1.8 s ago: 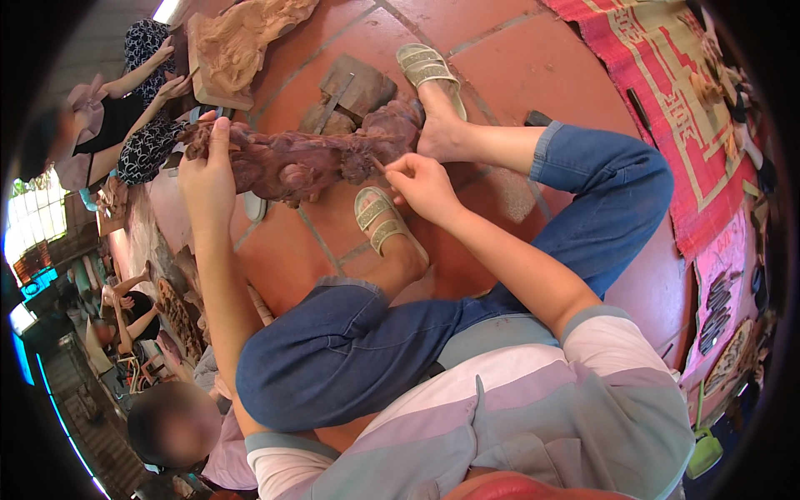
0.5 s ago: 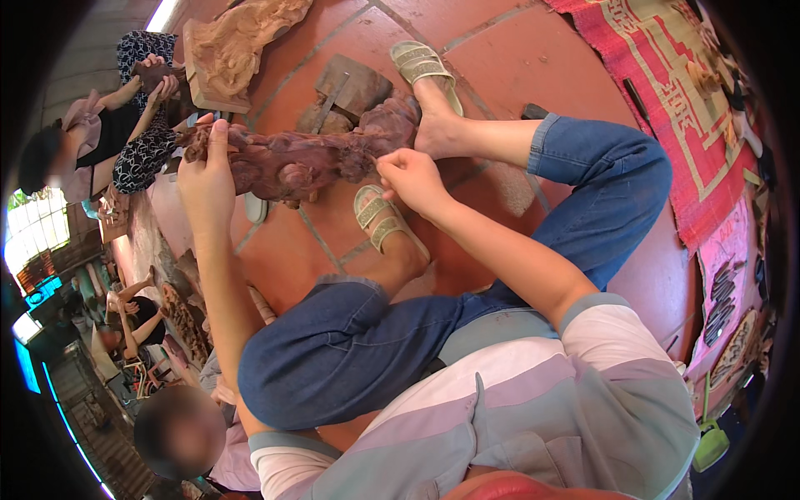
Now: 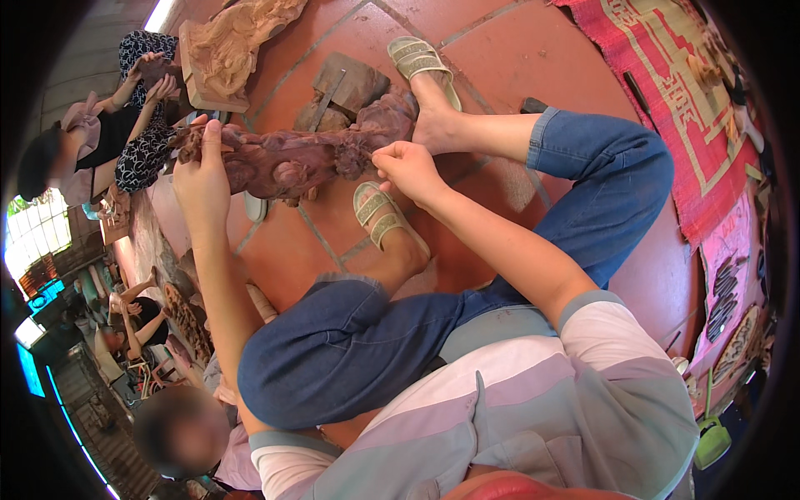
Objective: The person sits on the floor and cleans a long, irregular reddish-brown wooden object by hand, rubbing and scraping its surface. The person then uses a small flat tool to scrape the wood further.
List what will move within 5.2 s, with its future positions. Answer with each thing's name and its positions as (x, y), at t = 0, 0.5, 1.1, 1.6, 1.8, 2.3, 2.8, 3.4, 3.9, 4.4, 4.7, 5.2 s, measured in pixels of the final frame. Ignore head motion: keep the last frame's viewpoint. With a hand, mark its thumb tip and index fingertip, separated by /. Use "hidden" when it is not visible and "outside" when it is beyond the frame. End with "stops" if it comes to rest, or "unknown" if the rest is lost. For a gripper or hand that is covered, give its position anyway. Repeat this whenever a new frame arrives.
small thin flat scraping tool: (368, 152) (371, 154) (367, 154) (391, 189) (425, 159) (372, 147) (406, 139) (376, 153) (408, 152) (375, 147) (380, 142) (385, 152)
left hand: (215, 123)/(214, 122) (215, 121)/(215, 121) (213, 122)/(215, 119) (209, 127)/(209, 122) (208, 126)/(211, 120) (204, 126)/(206, 123) (208, 128)/(209, 122) (206, 127)/(210, 123) (207, 131)/(209, 125) (212, 132)/(212, 128) (207, 134)/(210, 132) (209, 140)/(206, 133)
right hand: (378, 160)/(378, 168) (382, 161)/(380, 169) (376, 158)/(375, 164) (409, 191)/(408, 196) (442, 165)/(442, 170) (385, 148)/(389, 144) (421, 144)/(422, 144) (396, 148)/(397, 145) (418, 155)/(413, 150) (395, 162)/(385, 152) (399, 156)/(390, 144) (403, 172)/(392, 160)

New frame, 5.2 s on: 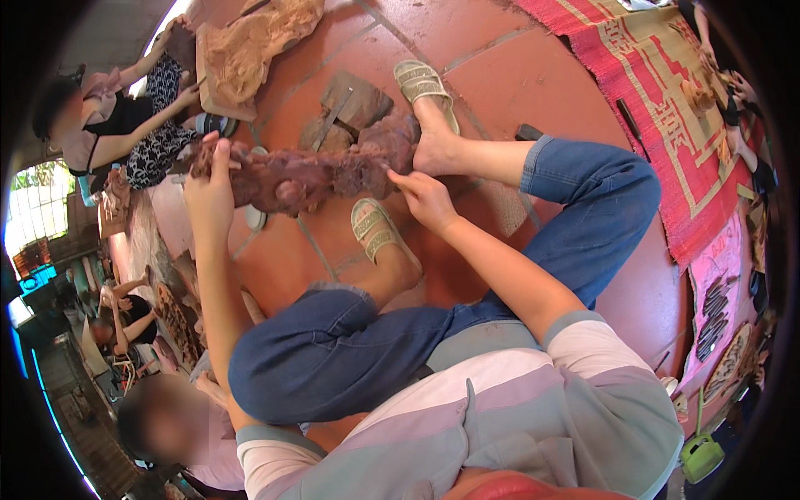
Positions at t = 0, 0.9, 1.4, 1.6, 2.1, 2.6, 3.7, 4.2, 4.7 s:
small thin flat scraping tool: (386, 169) (391, 177) (368, 174) (386, 178) (378, 175) (373, 175) (363, 175) (403, 182) (363, 177)
left hand: (222, 142)/(220, 135) (204, 162)/(209, 155) stops
right hand: (401, 189)/(392, 177) (401, 183)/(401, 179) (380, 183)/(378, 181) (400, 187)/(394, 181) (398, 186)/(388, 178) (395, 189)/(382, 178) (379, 187)/(369, 180) (410, 190)/(398, 182) (380, 188)/(369, 180)

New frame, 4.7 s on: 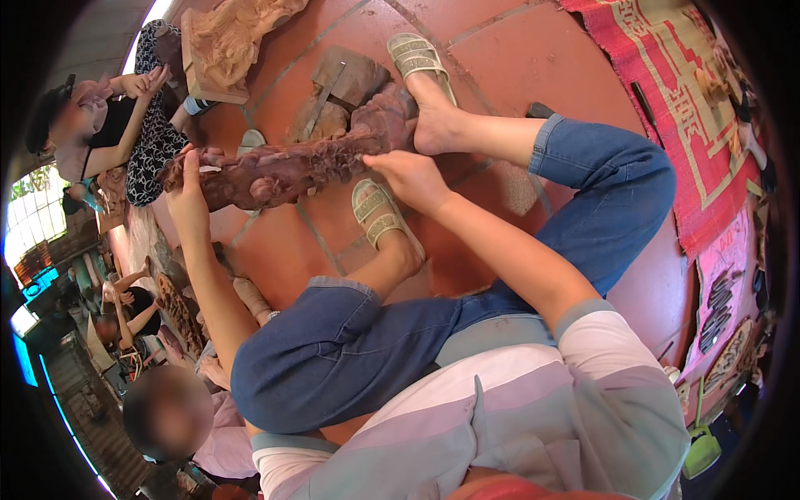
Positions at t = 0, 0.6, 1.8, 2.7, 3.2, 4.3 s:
small thin flat scraping tool: (362, 157) (390, 141) (373, 146) (374, 139) (379, 143) (383, 147)
right hand: (381, 169)/(370, 161) (410, 154)/(398, 145) (389, 159)/(380, 149) (385, 142)/(378, 143) (395, 154)/(384, 152) (391, 155)/(385, 148)

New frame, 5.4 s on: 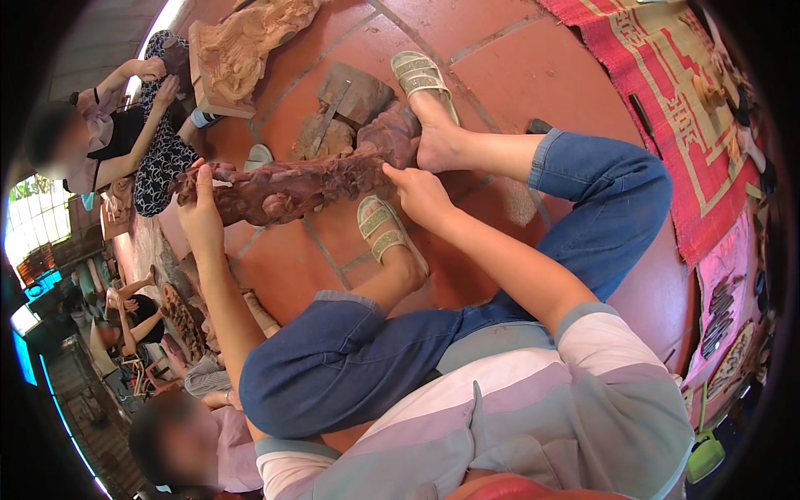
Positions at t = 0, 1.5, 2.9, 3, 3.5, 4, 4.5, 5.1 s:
small thin flat scraping tool: (382, 164) (377, 153) (388, 164) (387, 164) (390, 169) (400, 209) (385, 161) (380, 166)
right hand: (399, 183)/(385, 169) (397, 172)/(380, 155) (404, 178)/(391, 166) (404, 178)/(391, 167) (407, 178)/(394, 169) (412, 194)/(401, 192) (399, 173)/(390, 166) (395, 174)/(387, 168)

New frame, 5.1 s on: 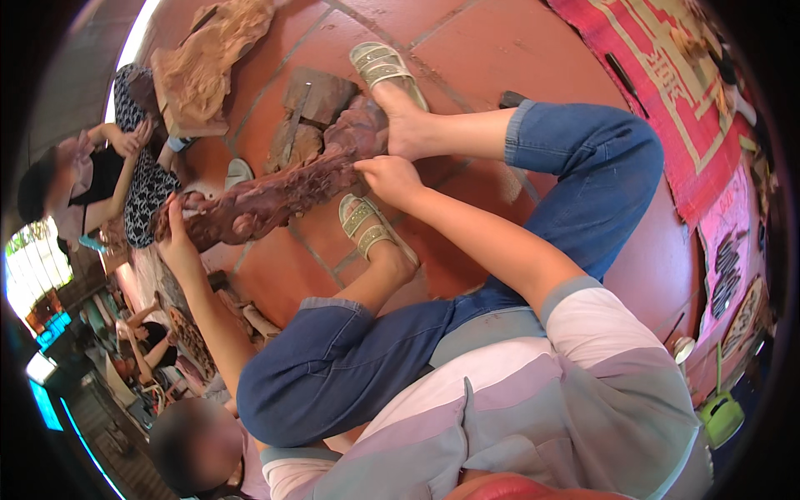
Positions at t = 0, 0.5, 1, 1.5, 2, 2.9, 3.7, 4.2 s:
small thin flat scraping tool: (352, 166) (374, 189) (356, 181) (353, 172) (354, 170) (358, 170) (364, 168) (354, 166)
left hand: (173, 203)/(177, 192) (170, 210)/(179, 199) (169, 217)/(178, 216) (170, 213)/(177, 202) (172, 210)/(175, 199) (175, 208)/(177, 198) stops
right hand: (369, 172)/(360, 167) (385, 196)/(378, 196) (361, 185)/(354, 184) (358, 180)/(352, 175) (364, 178)/(354, 174) (370, 179)/(360, 173) (375, 176)/(364, 171) (372, 175)/(360, 165)

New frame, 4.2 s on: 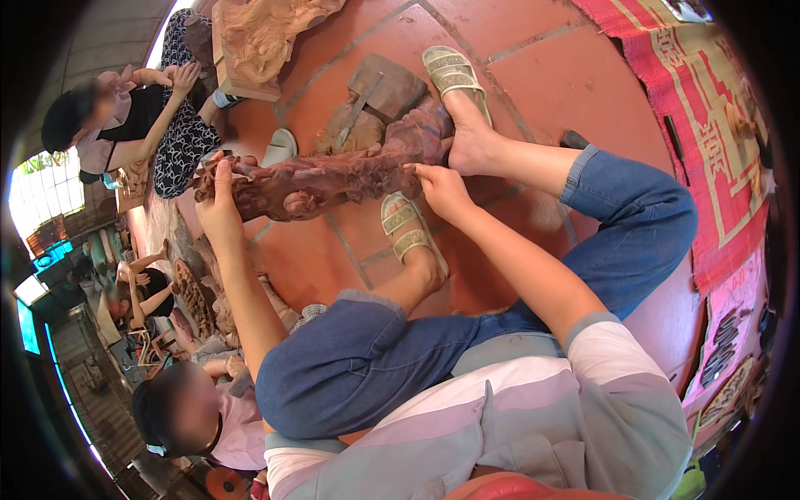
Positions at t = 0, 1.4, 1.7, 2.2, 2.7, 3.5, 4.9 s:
small thin flat scraping tool: (409, 166) (435, 194) (422, 166) (433, 193) (425, 166) (390, 154) (384, 161)
left hand: (223, 163)/(226, 153) (223, 164)/(226, 153) (224, 160)/(227, 150) (225, 159)/(227, 151) (232, 158)/(234, 153) (238, 150)/(238, 150) (230, 158)/(238, 153)
right hand: (425, 179)/(415, 167) (450, 203)/(442, 200) (436, 181)/(428, 172) (454, 198)/(439, 193) (439, 176)/(430, 169) (407, 172)/(397, 158) (393, 167)/(392, 158)

